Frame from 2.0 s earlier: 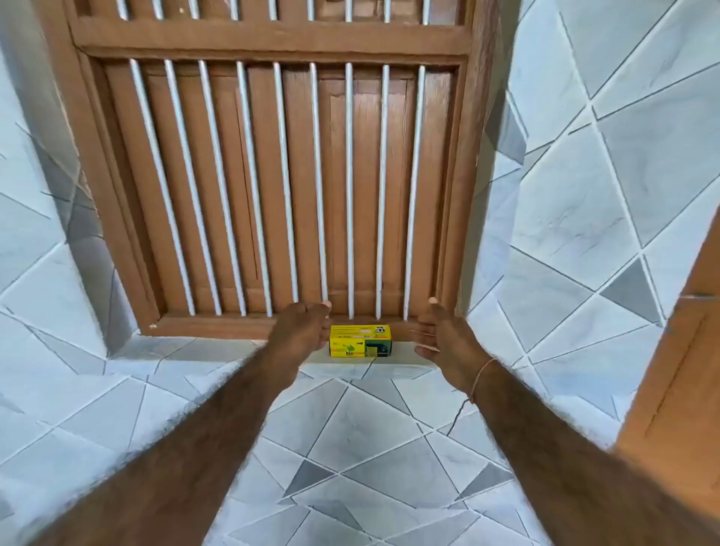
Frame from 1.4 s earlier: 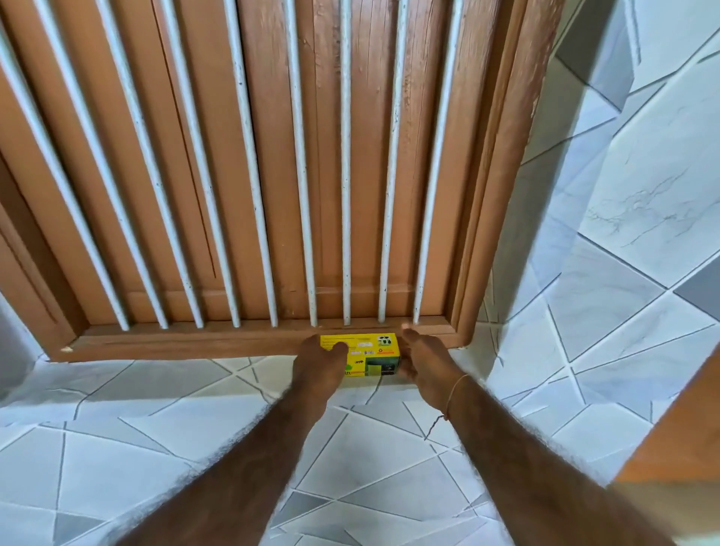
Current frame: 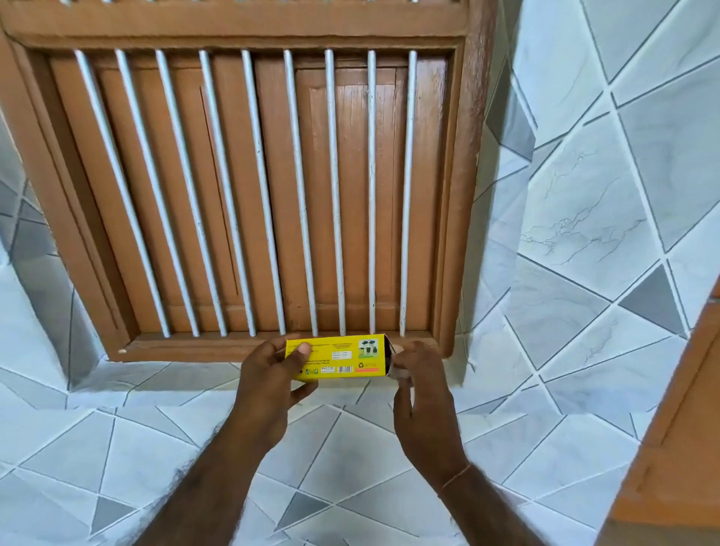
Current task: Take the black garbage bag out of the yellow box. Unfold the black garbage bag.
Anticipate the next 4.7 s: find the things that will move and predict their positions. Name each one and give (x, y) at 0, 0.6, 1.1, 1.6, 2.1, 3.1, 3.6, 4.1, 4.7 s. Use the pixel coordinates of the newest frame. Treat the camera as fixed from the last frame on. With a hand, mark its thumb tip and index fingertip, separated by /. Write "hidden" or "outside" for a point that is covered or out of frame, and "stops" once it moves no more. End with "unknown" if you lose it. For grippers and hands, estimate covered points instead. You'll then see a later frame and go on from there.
yellow cardboard box: (335, 357) (309, 351) (334, 337) (285, 320) (292, 355) (231, 352) stops
roll of black garbage bags: hidden (377, 350) (391, 372) (398, 367) (398, 371) (377, 376) (390, 407) (408, 403) (395, 389)
black garbage bag: hidden hidden hidden hidden hidden hidden (341, 376) (316, 378) (289, 433)
left hand: (307, 344)/(307, 340) (294, 339)/(290, 331) (341, 314)/(334, 290) (272, 303)/(257, 301) (277, 353)/(267, 347) (356, 360)/(367, 371) (307, 342)/(319, 354) (243, 343)/(251, 345) (349, 339)/(345, 312)
right hand: (404, 380)/(393, 353) (386, 356)/(383, 371) (396, 356)/(378, 357) (413, 375)/(413, 368) (423, 368)/(422, 355) (366, 369)/(356, 357) (366, 382)/(360, 366) (389, 387)/(373, 365) (363, 381)/(358, 358)

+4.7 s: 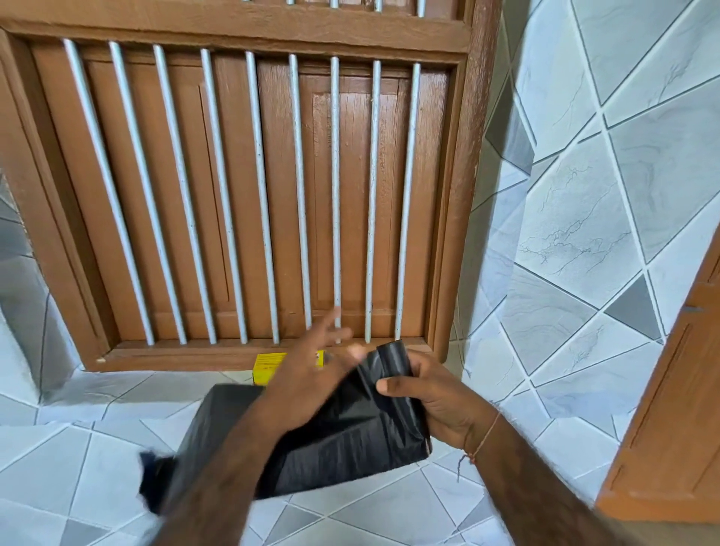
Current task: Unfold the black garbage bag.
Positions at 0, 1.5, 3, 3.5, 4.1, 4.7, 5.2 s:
roll of black garbage bags: (405, 396) (416, 376) (412, 374) (412, 369) (411, 364) (406, 367) (417, 365)
black garbage bag: (298, 445) (402, 432) (382, 459) (410, 437) (416, 456) (396, 472) (318, 410)
left hand: (361, 346)/(353, 320) (358, 354)/(354, 359) (338, 349)/(341, 364) (350, 343)/(355, 358) (357, 339)/(361, 355) (354, 347)/(358, 357) (316, 325)/(323, 340)
right hand: (374, 389)/(365, 366) (389, 375)/(374, 351) (380, 354)/(374, 344) (371, 346)/(374, 335) (372, 345)/(376, 341) (365, 355)/(369, 347) (405, 321)/(409, 319)

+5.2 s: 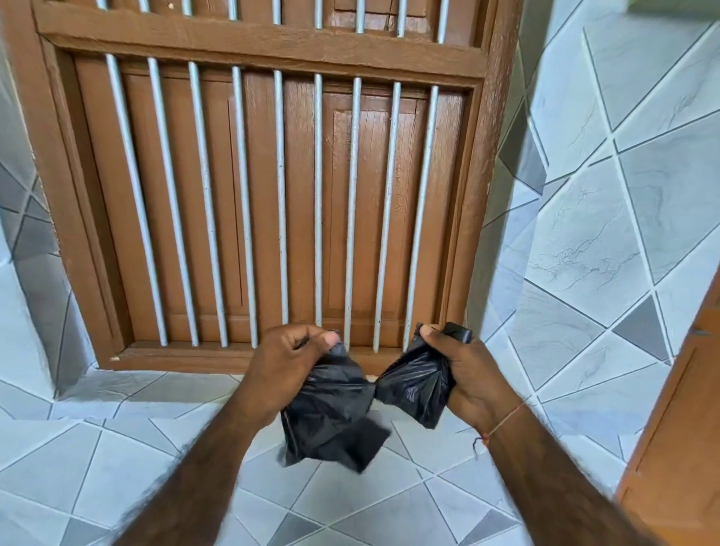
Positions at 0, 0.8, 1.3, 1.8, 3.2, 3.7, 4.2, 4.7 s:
yellow cardboard box: (280, 369) (280, 369) (280, 369) (280, 369) (280, 369) (280, 369) (280, 369) (342, 335)
roll of black garbage bags: (429, 375) (421, 380) (412, 392) (435, 376) (359, 383) (344, 386) (362, 354) (373, 358)
black garbage bag: (332, 414) (389, 451) (375, 478) (379, 485) (348, 497) (330, 479) (383, 430) (312, 440)
left hand: (333, 331)/(339, 346) (339, 376)/(334, 380) (345, 361)/(350, 368) (327, 358)/(328, 366) (357, 414)/(359, 404) (326, 406)/(332, 408) (356, 367)/(351, 374) (328, 374)/(313, 346)
right hand: (418, 331)/(422, 329) (386, 385)/(389, 355) (391, 368)/(393, 359) (422, 344)/(424, 338) (355, 355)/(351, 356) (393, 347)/(368, 358) (354, 353)/(348, 358) (376, 364)/(368, 355)

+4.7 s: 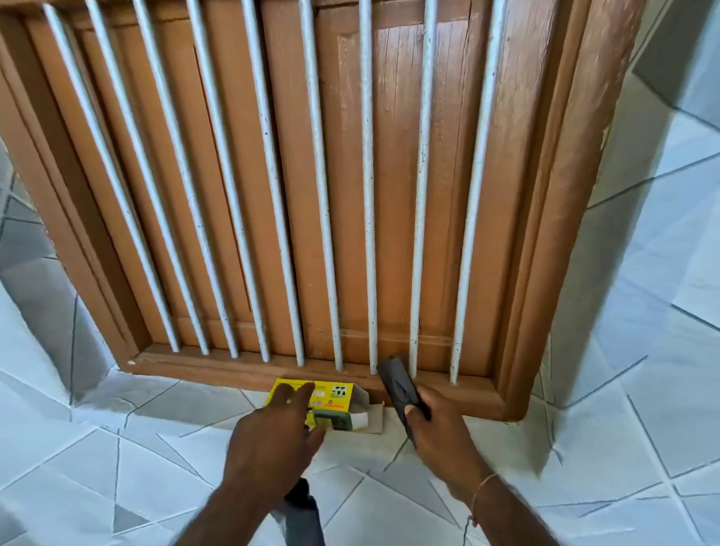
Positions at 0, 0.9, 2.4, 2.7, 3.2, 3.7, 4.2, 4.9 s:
yellow cardboard box: (318, 405) (323, 402) (317, 381) (312, 381) (309, 374) (312, 377) (314, 381) (363, 411)
roll of black garbage bags: (403, 394) (352, 408) hidden hidden hidden hidden hidden hidden
black garbage bag: (300, 518) (293, 489) (307, 469) (307, 475) (294, 472) (294, 476) (298, 480) (279, 481)
left hand: (332, 420)/(319, 376) (330, 424)/(345, 371) (326, 392)/(312, 354) (322, 391)/(307, 352) (320, 389)/(298, 341) (322, 384)/(301, 334) (326, 386)/(306, 334) (308, 382)/(296, 343)
right hand: (405, 404)/(397, 388) (368, 407)/(343, 385) (309, 356)/(314, 345) (300, 360)/(308, 338) (290, 352)/(302, 348) (298, 355)/(304, 342) (306, 361)/(308, 347) (395, 399)/(404, 413)

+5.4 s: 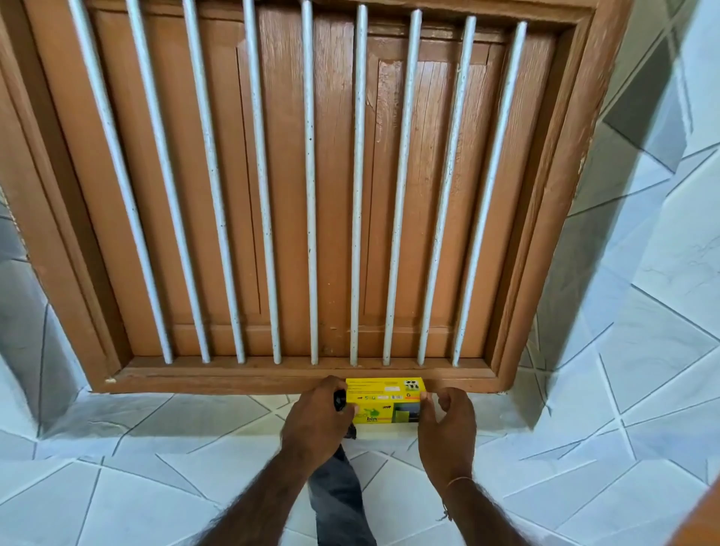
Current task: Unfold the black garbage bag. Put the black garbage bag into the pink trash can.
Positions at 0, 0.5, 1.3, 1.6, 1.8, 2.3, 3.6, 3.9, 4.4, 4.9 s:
yellow cardboard box: (385, 401) (394, 413) stops
black garbage bag: (338, 495) (398, 518) outside hidden hidden hidden hidden hidden hidden hidden
left hand: (359, 404)/(352, 391) (405, 393)/(414, 397) outside unknown
right hand: (423, 393)/(433, 393) (390, 536)/(399, 523) outside unknown

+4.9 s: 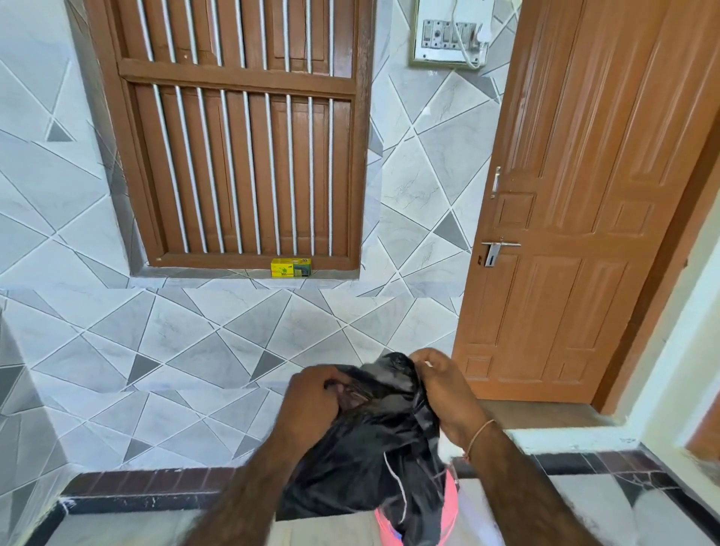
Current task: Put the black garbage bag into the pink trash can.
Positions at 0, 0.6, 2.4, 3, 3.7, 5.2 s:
black garbage bag: (374, 450) (378, 431) (424, 513) (415, 486) (446, 521) (366, 392)
left hand: (332, 386)/(353, 384) (318, 414)/(326, 384) (342, 472)/(347, 450) (332, 477)/(340, 465) (358, 482)/(365, 484) (306, 392)/(311, 372)
right hand: (410, 358)/(406, 366) (415, 424)/(431, 437) (509, 502)/(509, 486) (513, 521)/(505, 504) (523, 509)/(522, 491) (427, 413)/(435, 400)

